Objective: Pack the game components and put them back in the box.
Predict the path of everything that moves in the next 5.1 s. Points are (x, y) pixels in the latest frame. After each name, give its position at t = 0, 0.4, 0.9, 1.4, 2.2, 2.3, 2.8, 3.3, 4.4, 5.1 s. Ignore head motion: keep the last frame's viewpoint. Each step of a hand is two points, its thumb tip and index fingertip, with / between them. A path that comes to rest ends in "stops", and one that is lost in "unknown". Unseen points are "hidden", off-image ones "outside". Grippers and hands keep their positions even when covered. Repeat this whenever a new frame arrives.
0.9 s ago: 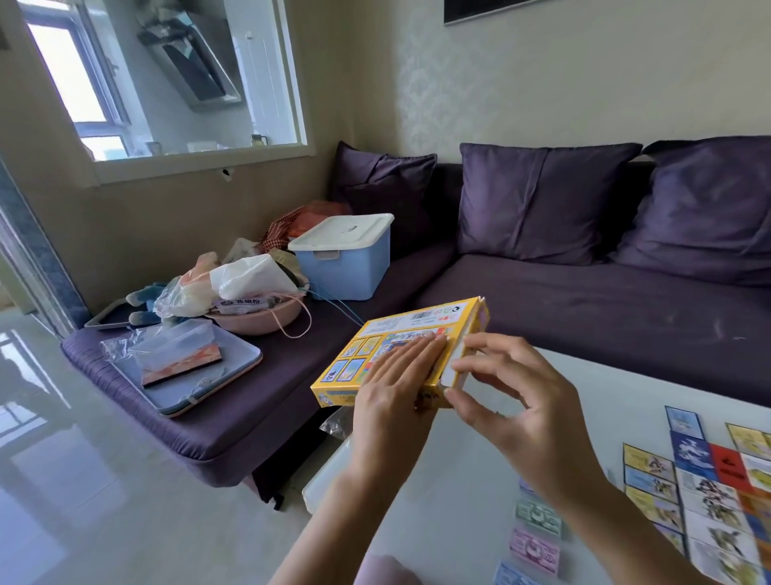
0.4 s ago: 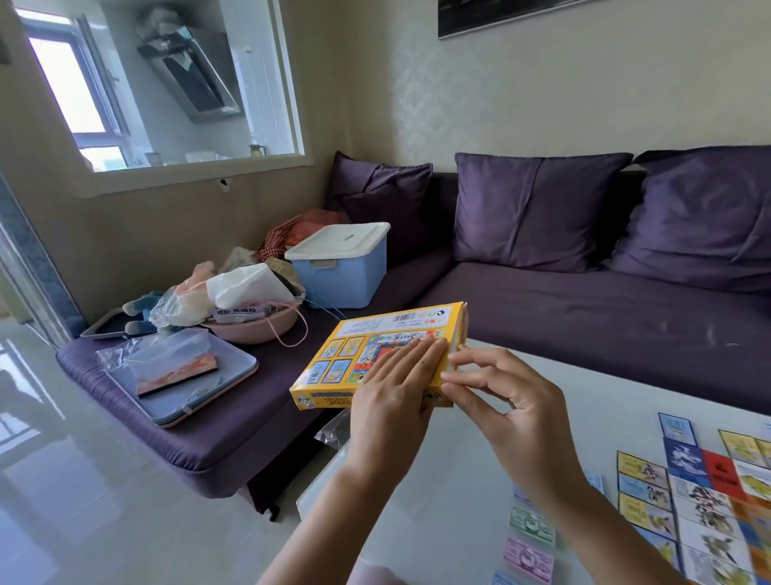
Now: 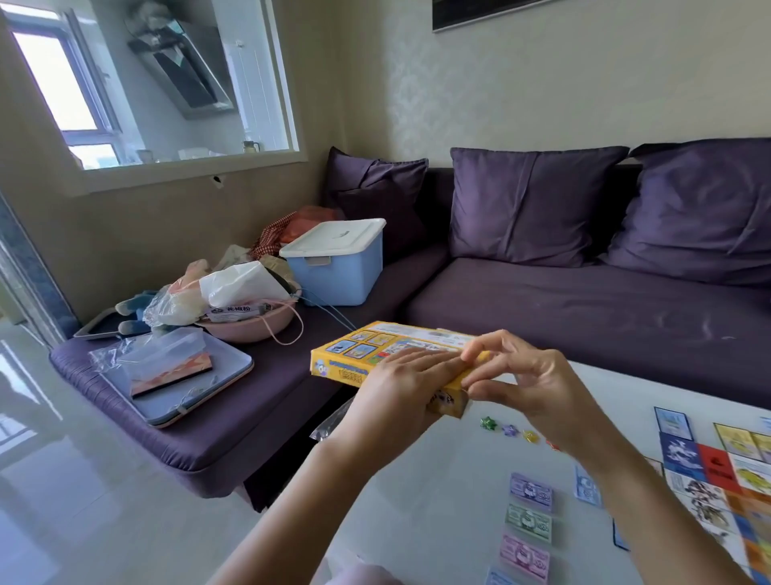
yellow game box: (398, 356) (420, 366) (489, 361) (508, 331) (468, 313) (481, 297) (490, 348) (468, 349) (461, 348) (461, 348)
clear plastic bag: (330, 426) (330, 426) (330, 426) (330, 426) (330, 426) (330, 426) (330, 426) (352, 392) (560, 308) outside
left hand: (463, 398)/(471, 359) (485, 409)/(490, 365) (513, 391)/(503, 338) (481, 321)/(477, 308) (445, 283)/(461, 295) (444, 277)/(458, 273) (401, 385)/(372, 364) (361, 371)/(363, 373) (506, 310)/(521, 298) outside
right hand: (462, 392)/(461, 388) (475, 388)/(471, 379) (490, 347)/(503, 339) (536, 333)/(529, 318) (491, 333)/(490, 303) (511, 315)/(514, 298) (515, 353)/(513, 357) (485, 358)/(490, 346) (624, 353)/(601, 336) outside

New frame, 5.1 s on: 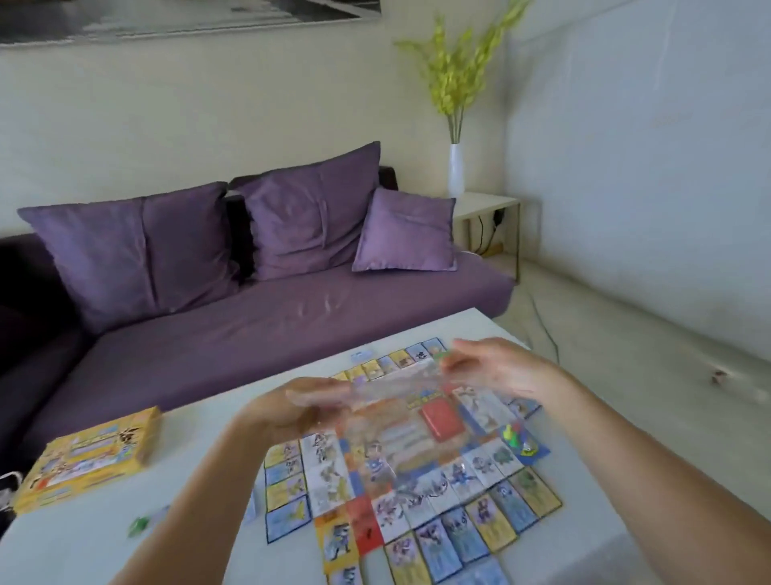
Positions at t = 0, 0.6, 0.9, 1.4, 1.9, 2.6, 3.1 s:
clear plastic bag: (392, 404) (456, 356) (402, 365) (81, 440) hidden hidden outside
small plastic scrap: hidden hidden (518, 360) (216, 387) hidden hidden hidden
left hand: (351, 386)/(361, 400) (400, 356)/(416, 338) (359, 368)/(371, 339) (163, 405)/(204, 400) outside unknown
right hand: (450, 346)/(438, 363) (593, 438)/(604, 415) (503, 368)/(511, 353) (215, 395)/(208, 378) outside outside outside

